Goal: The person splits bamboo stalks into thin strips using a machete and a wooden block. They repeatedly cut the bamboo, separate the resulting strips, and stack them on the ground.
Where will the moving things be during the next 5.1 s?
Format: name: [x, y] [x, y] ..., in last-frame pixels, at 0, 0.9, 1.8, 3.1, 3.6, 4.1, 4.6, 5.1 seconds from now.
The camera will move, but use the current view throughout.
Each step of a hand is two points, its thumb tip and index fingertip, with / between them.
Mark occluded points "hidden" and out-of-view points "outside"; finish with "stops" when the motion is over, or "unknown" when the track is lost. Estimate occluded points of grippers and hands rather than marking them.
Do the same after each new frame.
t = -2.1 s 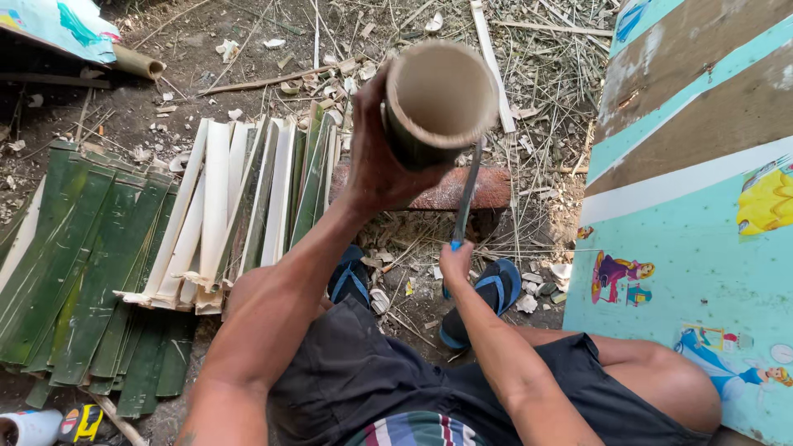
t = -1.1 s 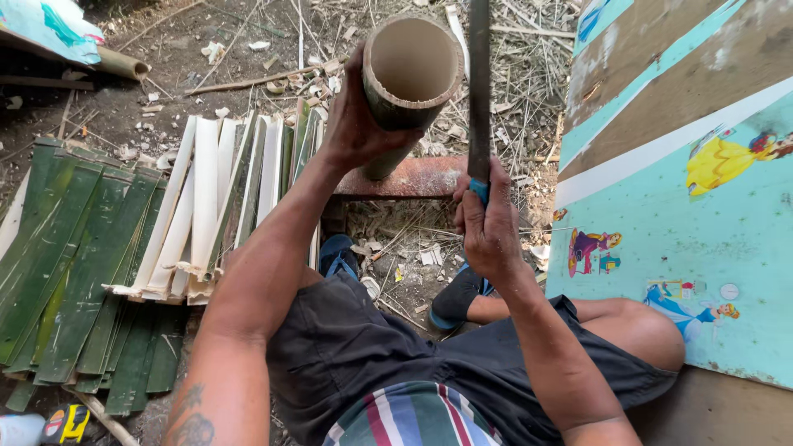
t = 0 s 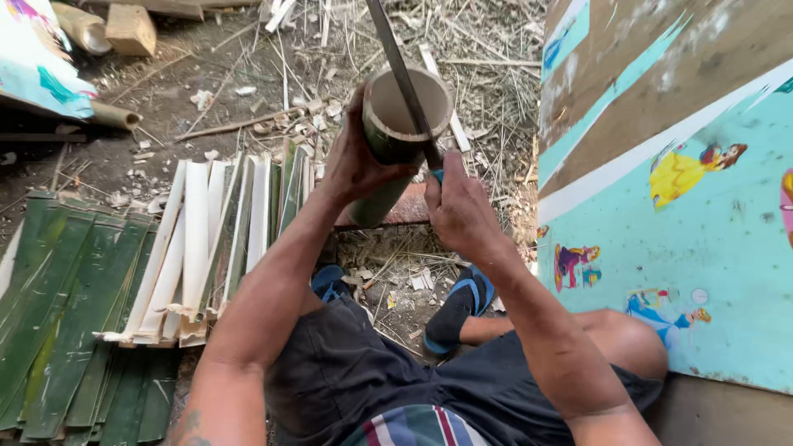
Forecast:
machete with blue handle: [405, 87] [462, 98] [427, 99] [444, 157] [428, 106] [444, 113] [406, 103] [426, 80]
green bamboo piece: [396, 136] [414, 125] [412, 131] [394, 134] [414, 125] [397, 139] [394, 137] [404, 127]
left hand: [419, 163]/[365, 75] [431, 167]/[383, 81] [421, 179]/[378, 82] [390, 178]/[361, 88] [429, 166]/[376, 101] [401, 181]/[374, 89] [392, 178]/[370, 85] [419, 171]/[368, 76]
right hand: [428, 172]/[445, 156] [468, 203]/[478, 168] [437, 193]/[442, 193] [444, 196]/[454, 185] [445, 182]/[461, 175] [459, 214]/[469, 189] [432, 193]/[443, 179] [436, 185]/[437, 185]

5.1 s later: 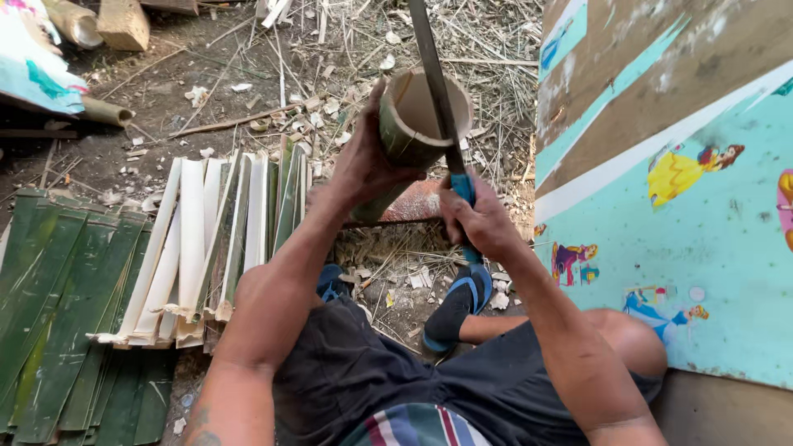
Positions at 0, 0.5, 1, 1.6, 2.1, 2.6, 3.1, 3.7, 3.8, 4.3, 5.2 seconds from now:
machete with blue handle: [437, 89] [448, 129] [517, 115] [453, 116] [444, 111] [520, 120] [436, 106] [454, 194] [439, 203] [410, 214] [410, 214]
green bamboo piece: [413, 134] [431, 132] [414, 145] [435, 141] [432, 134] [421, 134] [429, 130] [384, 128] [377, 123] [392, 137] [309, 166]
left hand: [425, 178]/[380, 83] [451, 169]/[395, 97] [404, 191]/[401, 92] [439, 190]/[400, 97] [430, 177]/[405, 90] [403, 183]/[393, 88] [439, 175]/[395, 89] [409, 154]/[342, 89] [403, 156]/[332, 93] [397, 155]/[340, 84] [315, 116]/[309, 91]
right hand: [443, 193]/[442, 193] [461, 204]/[479, 190] [510, 224]/[520, 199] [456, 204]/[464, 197] [468, 219]/[481, 191] [483, 209]/[499, 189] [439, 190]/[453, 182] [433, 244]/[454, 241] [425, 257]/[445, 253] [401, 184]/[421, 133] [440, 210]/[467, 208]

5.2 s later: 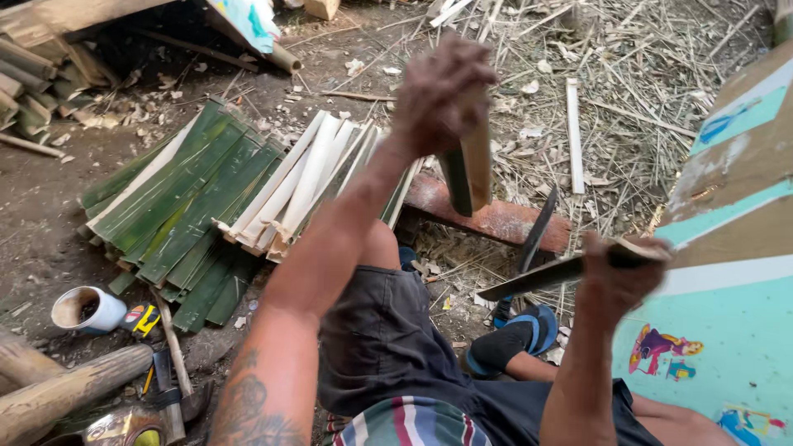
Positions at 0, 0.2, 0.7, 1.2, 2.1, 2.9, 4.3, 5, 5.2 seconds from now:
green bamboo piece: [463, 149] [531, 145] [505, 160] [495, 134] [444, 154] [452, 149] [405, 161] [483, 133] [487, 192]
bundle of bamboo strips: [564, 270] [520, 197] [520, 220] [544, 246] [593, 259] [560, 249] [598, 271] [560, 227] [575, 245]
left hand: [491, 106]/[498, 81] [555, 165]/[566, 131] [535, 137]/[501, 140] [541, 144]/[512, 145] [445, 106]/[429, 121] [449, 73]/[439, 99] [300, 63]/[333, 77] [502, 133]/[502, 97] [503, 186]/[529, 171]
right hand: [573, 237]/[604, 246] [492, 196]/[518, 187] [511, 209]/[558, 206] [562, 229]/[591, 229] [669, 244]/[692, 258] [597, 259]/[642, 260] [727, 278]/[745, 285] [613, 210]/[647, 212] [696, 231]/[718, 247]

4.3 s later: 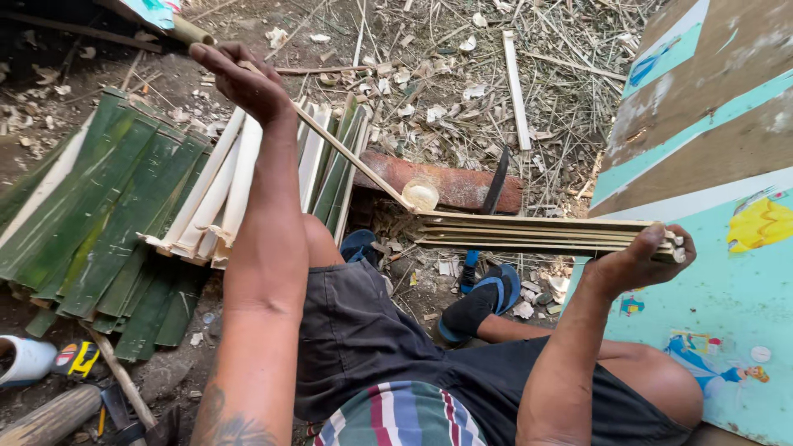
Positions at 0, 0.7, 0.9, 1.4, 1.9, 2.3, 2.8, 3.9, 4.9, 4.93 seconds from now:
machete with blue handle: [492, 196] [492, 196] [492, 196] [492, 196] [492, 196] [492, 196] [485, 178] [584, 101] [571, 91] [570, 87]
green bamboo piece: [341, 149] [414, 111] [428, 173] [364, 61] [253, 72] [273, 93] [376, 77] [472, 165] [490, 165] [493, 160]
bundle of bamboo strips: [545, 235] [501, 203] [520, 215] [510, 189] [326, 156] [294, 171] stops
left hand: [196, 53]/[242, 66] [434, 109]/[428, 69] [443, 164]/[466, 146] [375, 55]/[380, 24] [332, 80]/[322, 38] [338, 101]/[334, 66] [400, 60]/[393, 25] [472, 189]/[487, 136] [481, 183]/[495, 126] [480, 184]/[493, 126]
right hand: [658, 223]/[674, 225] [551, 173]/[583, 172] [628, 182]/[649, 194] [620, 158]/[637, 147] [384, 94]/[371, 95] [331, 116]/[337, 115] [456, 242]/[479, 237] [515, 210]/[524, 168] [521, 199]/[537, 169] [521, 200]/[538, 169]

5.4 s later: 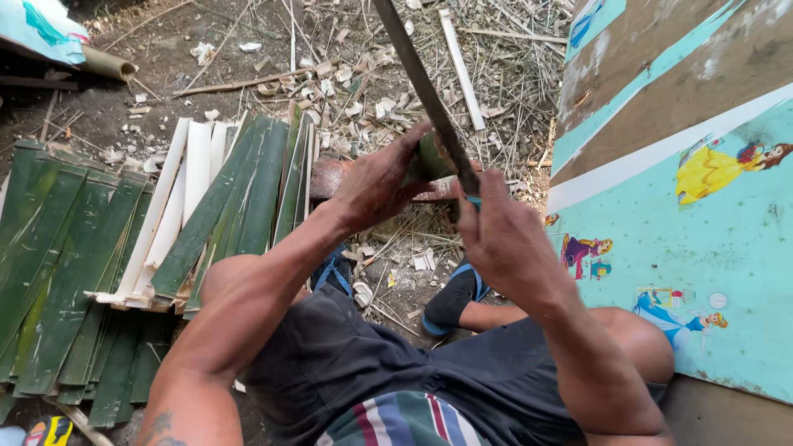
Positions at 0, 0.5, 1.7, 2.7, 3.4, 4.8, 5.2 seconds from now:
machete with blue handle: [428, 97] [428, 106] [332, 133] [342, 90] [351, 128] [381, 117] [371, 105]
green bamboo piece: [430, 157] [415, 150] [373, 87] [421, 74] [400, 77] [369, 120] [366, 122]
left hand: [431, 184]/[424, 119] outside/[368, 19] [313, 43]/[331, 54] [346, 64]/[362, 59] [339, 63]/[356, 63] [375, 70]/[365, 59] [377, 81]/[366, 73]
right hand: [466, 203]/[477, 174] [464, 194]/[479, 178] [379, 216]/[389, 212] [390, 181]/[393, 182] [389, 203]/[397, 201] [431, 210]/[419, 218] [423, 214]/[413, 225]

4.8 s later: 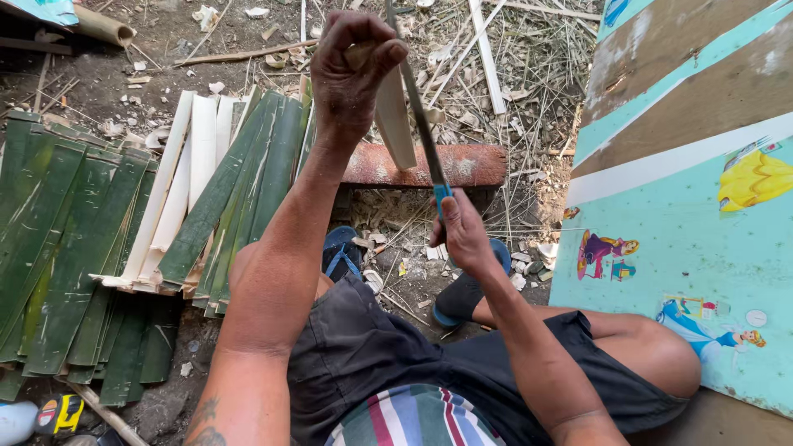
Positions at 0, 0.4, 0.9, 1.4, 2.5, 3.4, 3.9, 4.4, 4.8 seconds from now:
machete with blue handle: [419, 114] [413, 106] [394, 106] [413, 159] [381, 96] [412, 166] [412, 178] [415, 174] [366, 121]
green bamboo piece: [392, 109] [389, 111] [383, 114] [379, 102] [372, 97] [352, 96] [395, 91] [390, 73] [342, 102]
left hand: [401, 54]/[391, 40] [404, 66]/[390, 56] [378, 56]/[369, 47] [361, 51]/[360, 17] [383, 43]/[355, 42] [362, 81]/[337, 52] [368, 71]/[365, 61] [403, 111]/[400, 103] [299, 35]/[319, 22]
right hand: [449, 204]/[434, 210] [441, 209]/[428, 219] [425, 203]/[419, 218] [426, 205]/[426, 226] [407, 187]/[398, 202] [422, 211]/[422, 233] [424, 222]/[423, 243] [424, 220]/[422, 235] [401, 216]/[390, 223]

